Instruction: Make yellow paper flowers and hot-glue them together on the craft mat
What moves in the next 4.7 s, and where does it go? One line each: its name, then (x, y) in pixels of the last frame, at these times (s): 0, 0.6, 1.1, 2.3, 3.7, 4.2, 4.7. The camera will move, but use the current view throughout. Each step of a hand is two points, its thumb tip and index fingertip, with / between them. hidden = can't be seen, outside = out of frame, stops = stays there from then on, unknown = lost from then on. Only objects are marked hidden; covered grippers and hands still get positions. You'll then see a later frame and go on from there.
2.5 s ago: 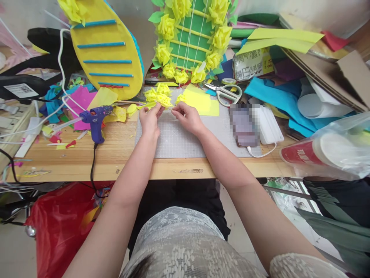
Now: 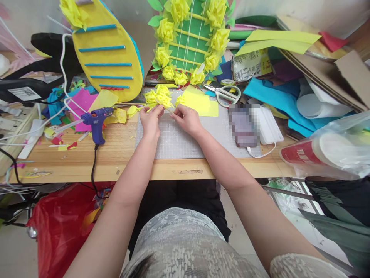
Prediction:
thin wooden stick: (169, 110) (168, 112) (169, 111) (167, 108) (194, 85) (191, 84) (190, 83)
yellow paper flower: (164, 100) (164, 101) (162, 99) (153, 97) stops
left hand: (161, 106)/(147, 107) (161, 107)/(148, 108) (160, 106)/(146, 108) (153, 101)/(143, 106) (171, 105)/(171, 107) (173, 104)/(176, 104) (172, 104)/(177, 102)
right hand: (170, 115)/(174, 117) (170, 116)/(172, 119) (171, 115)/(173, 116) (171, 111)/(174, 112) (192, 92)/(190, 98) (189, 92)/(186, 99) (189, 93)/(186, 99)

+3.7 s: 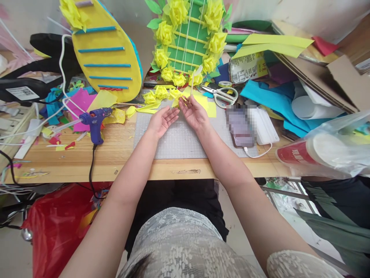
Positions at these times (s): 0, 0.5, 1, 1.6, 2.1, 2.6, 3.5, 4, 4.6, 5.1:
thin wooden stick: (192, 86) (189, 85) (188, 85) (188, 79) (187, 84) (186, 84) (186, 85) (184, 84) (186, 83) (180, 85)
left hand: (169, 106)/(169, 108) (171, 105)/(175, 105) (171, 105)/(176, 103) (168, 99)/(169, 98) (171, 106)/(172, 105) (170, 106)/(169, 105) (172, 108)/(172, 107) (171, 107)/(171, 105) (170, 104)/(172, 104) (165, 103)/(165, 100)
right hand: (190, 93)/(188, 99) (188, 93)/(184, 100) (188, 94)/(184, 100) (187, 89)/(185, 92) (186, 92)/(186, 99) (186, 92)/(186, 99) (185, 92)/(186, 99) (185, 92)/(185, 99) (186, 92)/(187, 99) (181, 94)/(182, 102)

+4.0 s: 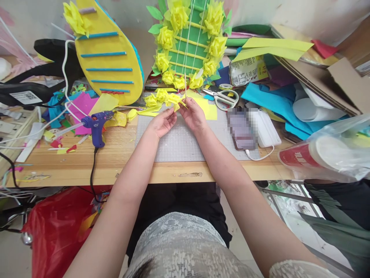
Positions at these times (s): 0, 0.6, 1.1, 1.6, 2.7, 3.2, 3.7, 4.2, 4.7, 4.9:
thin wooden stick: (186, 87) (187, 86) (181, 88) (180, 89) (182, 89) (180, 89) (179, 89) (179, 101) (171, 105) (171, 105)
yellow paper flower: (173, 101) (176, 99) (170, 99) (170, 97) (169, 98) (168, 98) (168, 97) (162, 97) (166, 96) (166, 97)
left hand: (172, 110)/(172, 108) (171, 107)/(173, 107) (167, 106)/(166, 103) (168, 103)/(166, 104) (172, 107)/(162, 100) (173, 107)/(161, 100) (170, 106)/(161, 99) (162, 101)/(155, 103) (169, 107)/(160, 96) (169, 105)/(160, 95)
right hand: (186, 95)/(186, 102) (187, 95)/(188, 102) (182, 97)/(184, 105) (181, 97)/(184, 105) (183, 97)/(184, 104) (182, 98)/(183, 105) (181, 97)/(182, 105) (177, 103)/(180, 107) (175, 106)/(178, 110) (176, 106)/(177, 110)

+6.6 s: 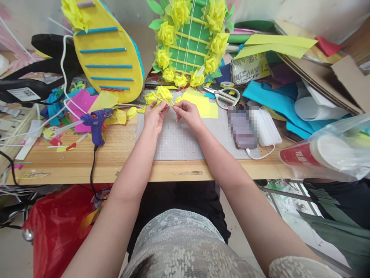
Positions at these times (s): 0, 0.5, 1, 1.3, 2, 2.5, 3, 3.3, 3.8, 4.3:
left hand: (166, 101)/(157, 102) (165, 104)/(156, 101) (164, 101)/(152, 101) (163, 101)/(152, 101) (161, 101)/(149, 102) (163, 101)/(153, 103) (159, 102)/(148, 104) (160, 102)/(149, 106) (165, 103)/(151, 102) (162, 100)/(151, 100)
right hand: (170, 106)/(175, 109) (173, 107)/(175, 112) (170, 107)/(176, 110) (172, 107)/(176, 111) (172, 111)/(175, 119) (172, 111)/(175, 119) (172, 109)/(170, 110) (173, 107)/(172, 111) stops

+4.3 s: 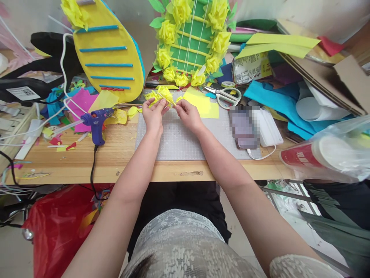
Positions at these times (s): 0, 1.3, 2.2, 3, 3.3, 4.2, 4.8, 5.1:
thin wooden stick: (171, 101) (182, 99) (188, 86) (179, 89) (174, 92) (173, 92) (175, 91) (176, 91)
yellow paper flower: (164, 94) (153, 97) stops
left hand: (163, 100)/(152, 100) (148, 98)/(147, 100) (173, 105)/(172, 106) (172, 101)/(166, 105) (170, 103)/(165, 105) (167, 103)/(161, 101) (173, 102)/(168, 97) (173, 102)/(168, 93)
right hand: (173, 105)/(175, 111) (179, 105)/(183, 108) (187, 94)/(187, 98) (182, 100)/(182, 99) stops

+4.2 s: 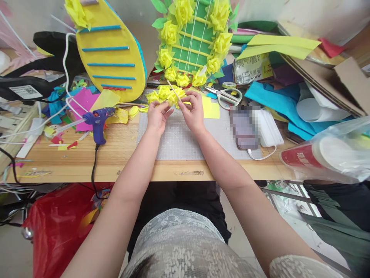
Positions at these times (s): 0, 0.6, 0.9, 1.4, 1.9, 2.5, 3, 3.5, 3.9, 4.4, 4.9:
thin wooden stick: (175, 92) (176, 91) (178, 91) (175, 91) (176, 90) (171, 103) (172, 102) (172, 102) stops
yellow paper flower: (175, 97) (178, 96) (177, 95) (175, 94) (171, 94) (168, 92) (169, 92) (169, 91) (168, 92) stops
left hand: (168, 103)/(162, 101) (175, 102)/(170, 96) (174, 101)/(169, 92) (173, 101)/(163, 91) (169, 99)/(162, 92) (166, 103)/(158, 91) (167, 103)/(160, 90) (167, 101)/(160, 91) (165, 100)/(158, 97) (162, 99)/(154, 103) (163, 102)/(156, 100)
right hand: (179, 102)/(179, 102) (180, 101)/(180, 99) (181, 100)/(181, 101) (179, 102)/(179, 101) (180, 101)/(181, 100) (177, 106)/(175, 108) (178, 106)/(175, 106) (178, 106)/(175, 107) (175, 107)/(172, 112) (172, 103)/(177, 110) (173, 102)/(177, 110)

